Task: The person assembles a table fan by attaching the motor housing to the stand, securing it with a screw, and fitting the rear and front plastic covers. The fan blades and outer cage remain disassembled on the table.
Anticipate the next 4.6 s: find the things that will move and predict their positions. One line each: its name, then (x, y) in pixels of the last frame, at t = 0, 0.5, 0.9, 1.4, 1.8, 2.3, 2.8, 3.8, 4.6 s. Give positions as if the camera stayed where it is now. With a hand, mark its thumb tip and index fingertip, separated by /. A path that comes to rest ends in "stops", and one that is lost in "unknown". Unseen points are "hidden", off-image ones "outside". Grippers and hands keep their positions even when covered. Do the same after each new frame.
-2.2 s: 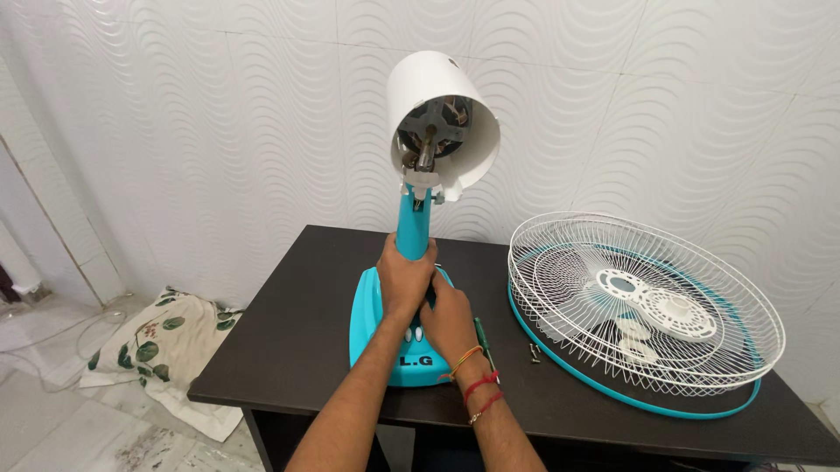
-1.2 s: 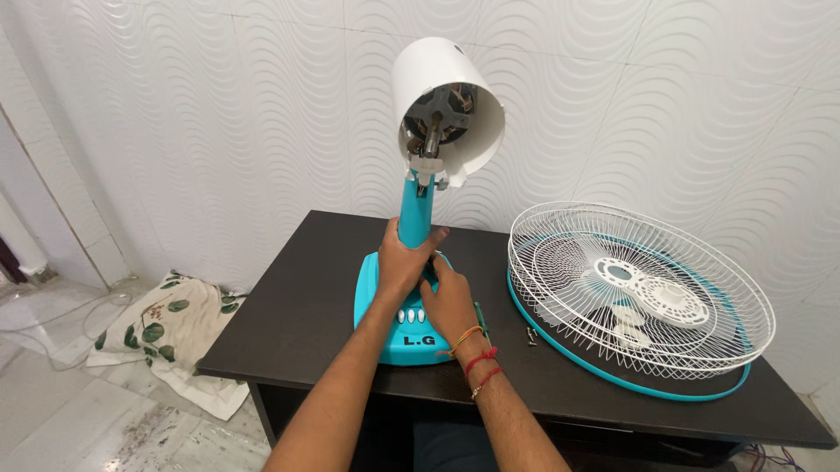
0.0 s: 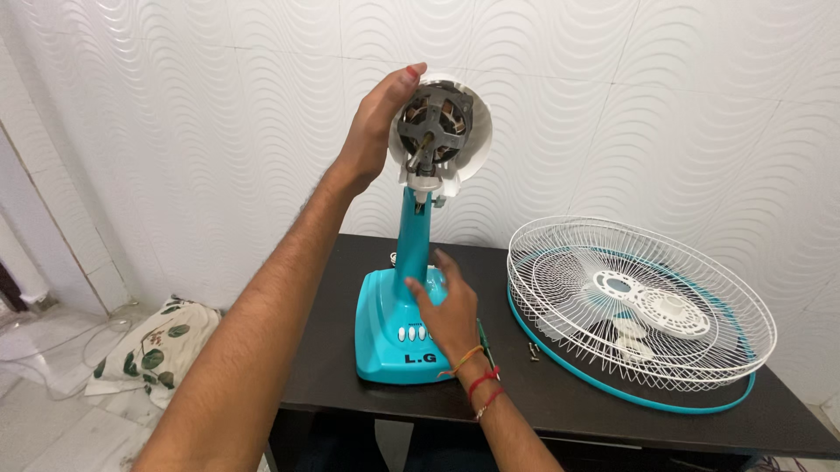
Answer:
left hand: (403, 83)/(418, 70) (415, 91)/(417, 67) (413, 88)/(410, 65) (406, 96)/(410, 70) (414, 126)/(412, 71) (400, 168)/(402, 76) (395, 161)/(405, 84) (402, 146)/(402, 90) (408, 130)/(390, 82)
right hand: (408, 282)/(437, 252) (399, 140)/(459, 111) (442, 150)/(459, 106) (437, 174)/(453, 132) (466, 164)/(502, 123) (467, 166)/(476, 146) (454, 169)/(480, 128) stops

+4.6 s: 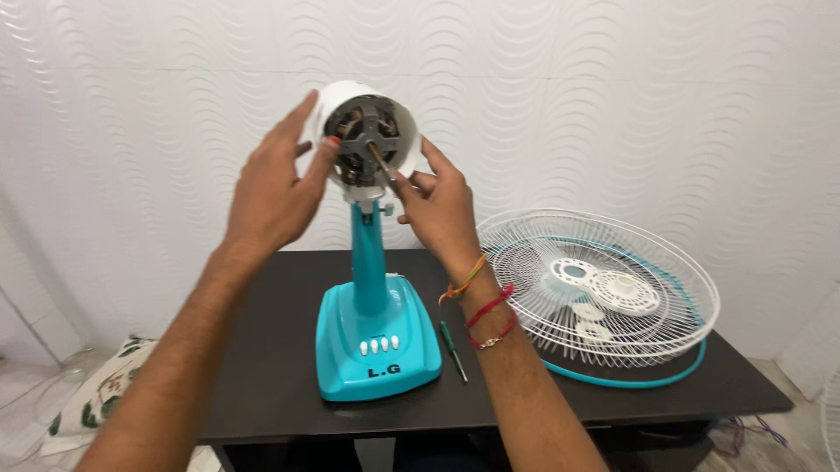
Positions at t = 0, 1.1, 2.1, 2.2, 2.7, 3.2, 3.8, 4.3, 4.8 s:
round white perforated motor cover: (623, 291) (623, 291) (623, 291) (631, 285) (617, 292) (600, 280) (554, 243) (518, 210) (431, 200)
left hand: (335, 140)/(313, 93) (395, 164)/(395, 145) (499, 285)/(481, 257) (497, 289)/(479, 260) (493, 295)/(477, 267) (497, 295)/(481, 269) (494, 239)/(488, 216) (451, 228)/(448, 204) (376, 231)/(363, 210)
right hand: (390, 175)/(414, 134) (496, 201)/(510, 159) (610, 289)/(632, 269) (601, 299)/(629, 265) (601, 319)/(612, 279) (584, 325)/(582, 269) (541, 290)/(516, 228) (527, 258)/(525, 188) (467, 227)/(478, 168)

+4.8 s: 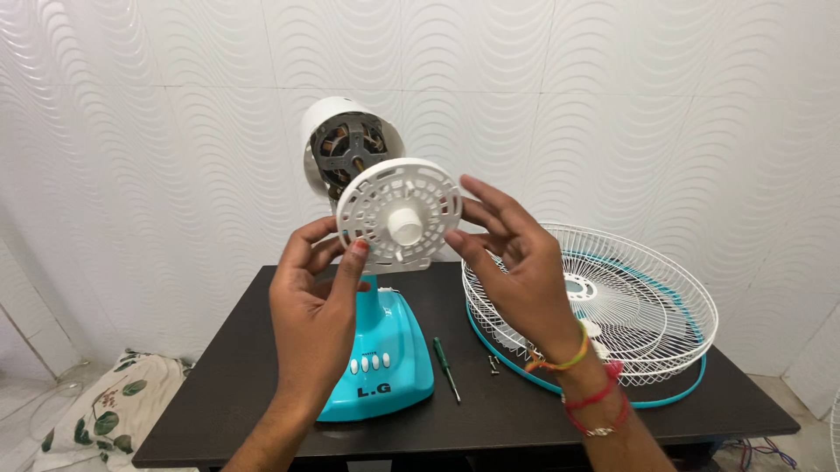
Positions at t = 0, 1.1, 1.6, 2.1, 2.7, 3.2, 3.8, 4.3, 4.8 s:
round white perforated motor cover: (400, 216) (365, 191) (361, 185) (363, 185) (359, 173) (361, 173) (356, 168) (363, 175) (353, 170)
left hand: (358, 245)/(347, 224) (336, 219)/(320, 205) (332, 208)/(312, 191) (321, 194)/(298, 165) (320, 177)/(303, 151) (339, 182)/(315, 149) (322, 171)/(308, 149) (351, 184)/(308, 128) (322, 156)/(313, 98)
right hand: (449, 241)/(460, 182) (420, 191)/(418, 169) (414, 178)/(414, 165) (412, 165)/(410, 155) (407, 157)/(406, 151) (407, 155)/(404, 154) (403, 153)/(402, 162) (404, 158)/(403, 147) (397, 154)/(398, 138)

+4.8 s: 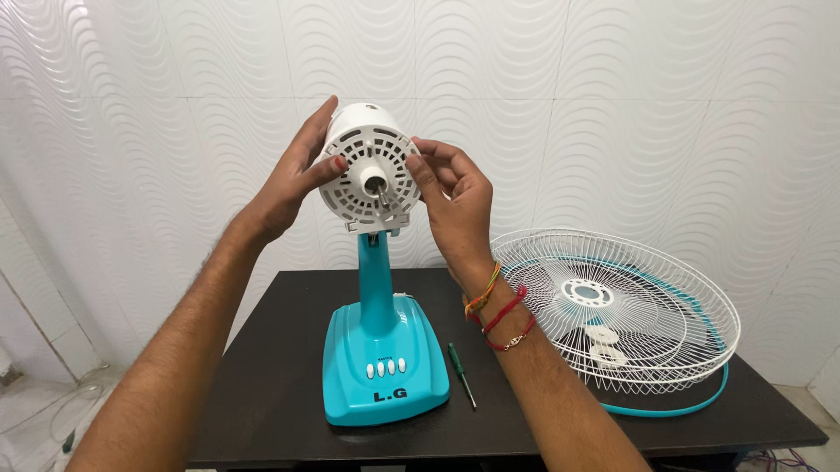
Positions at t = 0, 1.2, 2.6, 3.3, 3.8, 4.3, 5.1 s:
white cylindrical motor housing: (365, 134) (376, 142) (363, 137) (355, 142) stops
round white perforated motor cover: (371, 176) (356, 179) (379, 179) (392, 183) stops
left hand: (340, 162)/(329, 105) (369, 148)/(376, 94) (335, 202)/(340, 98) (334, 156)/(344, 106) (345, 156)/(347, 111) (346, 158)/(346, 111) (371, 175)/(351, 105)
right hand: (413, 160)/(414, 144) (389, 176)/(399, 104) (406, 159)/(396, 121) (390, 165)/(387, 130) (343, 219)/(389, 120) (338, 220)/(384, 124) (341, 215)/(381, 125)

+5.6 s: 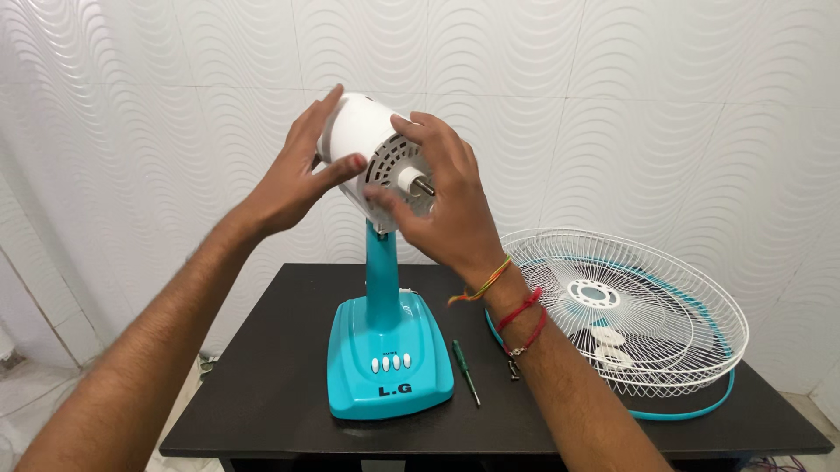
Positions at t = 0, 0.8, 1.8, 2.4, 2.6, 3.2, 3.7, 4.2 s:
white cylindrical motor housing: (364, 139) (367, 139) (367, 137) (393, 135) stops
round white perforated motor cover: (400, 178) (399, 178) (391, 179) (374, 174) (368, 172) stops
left hand: (361, 171)/(335, 92) (388, 239)/(325, 127) (386, 234)/(323, 127) (381, 232)/(355, 165) (388, 238)/(360, 173) (390, 235)/(369, 188) (389, 233)/(369, 185) (384, 236)/(359, 174)
right hand: (366, 197)/(395, 121) (386, 170)/(392, 122) (384, 167)/(389, 124) (418, 223)/(445, 139) (411, 218)/(441, 116) (401, 216)/(427, 113) (397, 211)/(425, 118) (399, 207)/(427, 118)

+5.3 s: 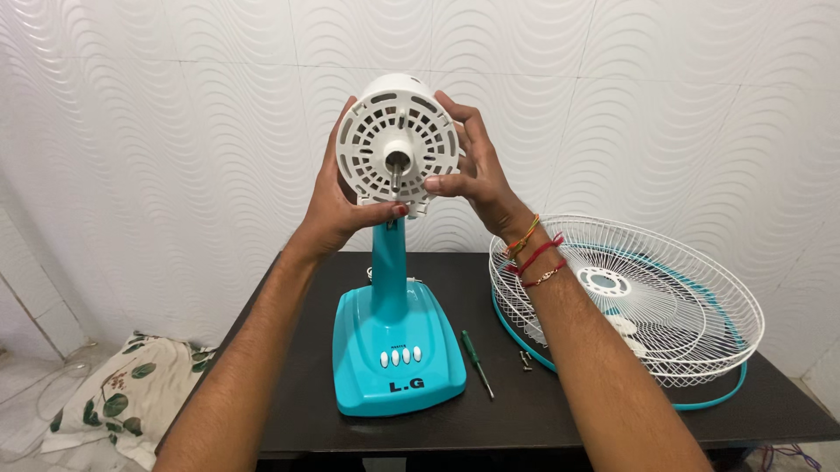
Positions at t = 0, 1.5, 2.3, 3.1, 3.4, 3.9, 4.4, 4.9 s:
left hand: (404, 217)/(353, 102) (372, 197)/(384, 163) (399, 213)/(379, 161) (407, 214)/(396, 181) (407, 211)/(381, 175) (438, 217)/(380, 150) (419, 206)/(354, 155) (429, 220)/(359, 154)
right hand: (433, 189)/(441, 97) (427, 187)/(443, 96) (425, 189)/(446, 96) (421, 192)/(446, 102) (422, 193)/(446, 101) (415, 192)/(446, 104) stops

